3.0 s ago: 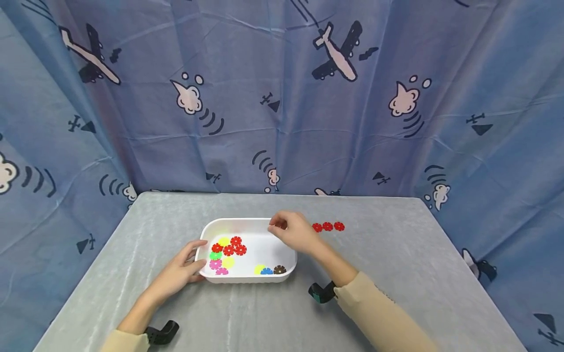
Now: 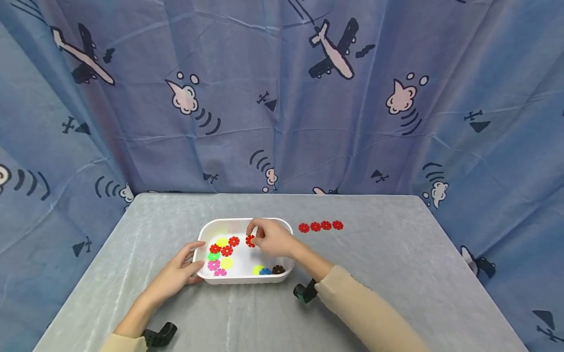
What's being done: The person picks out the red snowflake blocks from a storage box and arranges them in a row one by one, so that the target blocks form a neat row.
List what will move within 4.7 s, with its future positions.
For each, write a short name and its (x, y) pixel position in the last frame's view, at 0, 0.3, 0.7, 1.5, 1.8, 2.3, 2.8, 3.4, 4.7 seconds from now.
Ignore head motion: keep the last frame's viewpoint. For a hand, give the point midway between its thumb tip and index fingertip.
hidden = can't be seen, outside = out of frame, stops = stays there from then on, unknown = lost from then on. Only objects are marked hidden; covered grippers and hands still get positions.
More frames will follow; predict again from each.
red snowflake block: (251, 241) (266, 232) (302, 217) (346, 221) (348, 225) stops
right hand: (261, 238) (276, 229) (313, 215) (358, 217) (360, 221) (357, 211) (322, 206) (278, 218) (244, 242)

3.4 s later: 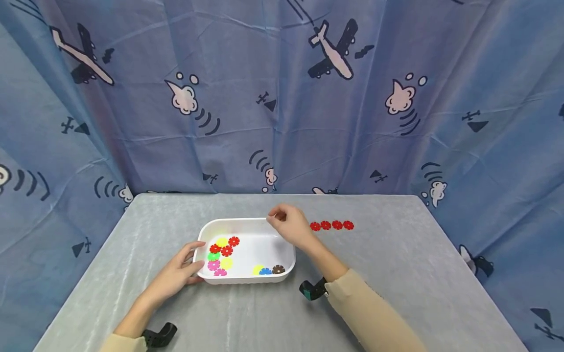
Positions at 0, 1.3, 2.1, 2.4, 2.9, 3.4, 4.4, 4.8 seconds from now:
red snowflake block: (234, 241) (233, 241) (238, 252) (241, 248) (255, 240) (290, 221) (360, 214) (360, 226)
right hand: (278, 218) (244, 242) (248, 249) (251, 245) (266, 237) (301, 219) (371, 211) (371, 222)

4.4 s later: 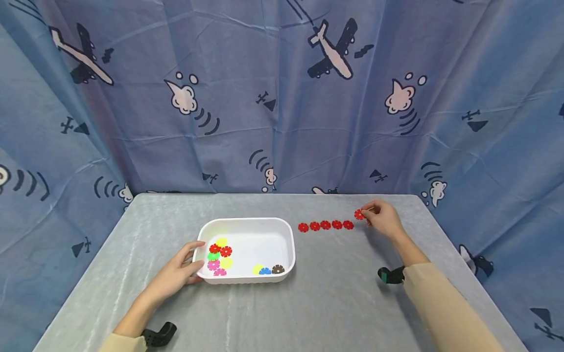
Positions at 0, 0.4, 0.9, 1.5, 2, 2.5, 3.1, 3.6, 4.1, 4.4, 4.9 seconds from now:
red snowflake block: (360, 214) (360, 226) stops
right hand: (371, 211) (371, 222) (370, 213) (338, 203) (299, 209) (261, 223) (237, 240) (235, 251) (235, 252) (236, 251) (244, 247)

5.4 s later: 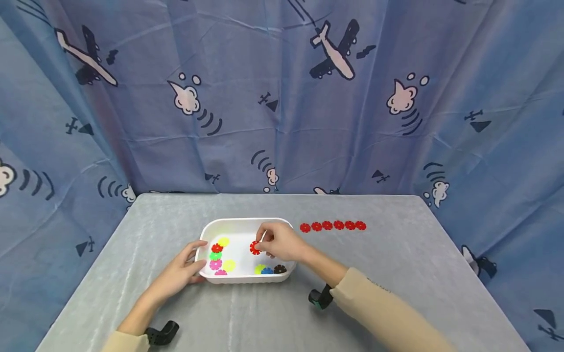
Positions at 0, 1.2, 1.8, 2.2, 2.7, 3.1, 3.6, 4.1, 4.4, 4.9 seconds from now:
red snowflake block: (255, 248) (325, 229) (364, 218) (372, 225) stops
right hand: (266, 246) (335, 227) (376, 215) (384, 221) (385, 219) (370, 205) (334, 202) (292, 212) (270, 218) (241, 228)

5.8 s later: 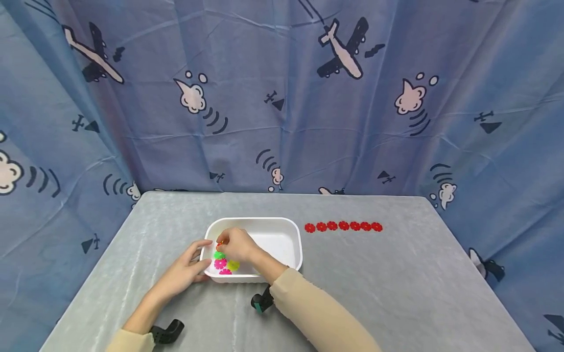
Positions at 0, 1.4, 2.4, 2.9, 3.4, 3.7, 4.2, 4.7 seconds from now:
red snowflake block: (221, 245) (221, 253) (220, 254) (228, 246) (247, 237) (265, 230) (305, 221) (345, 214)
right hand: (229, 245) (233, 253) (234, 251) (242, 244) (259, 235) (277, 228) (317, 218) (356, 211)

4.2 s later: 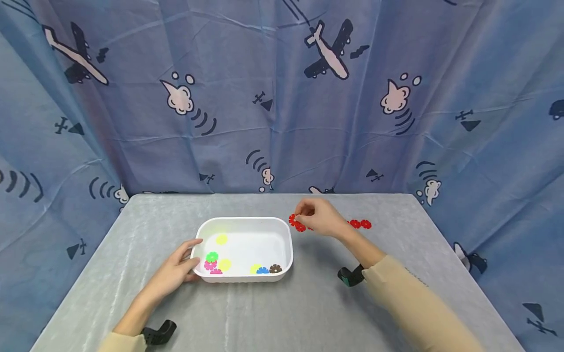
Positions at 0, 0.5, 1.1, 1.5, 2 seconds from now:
red snowflake block: (294, 220) (334, 212) (367, 212) (377, 222) (377, 224)
right hand: (306, 217) (345, 209) (377, 206) (387, 217) (390, 217)

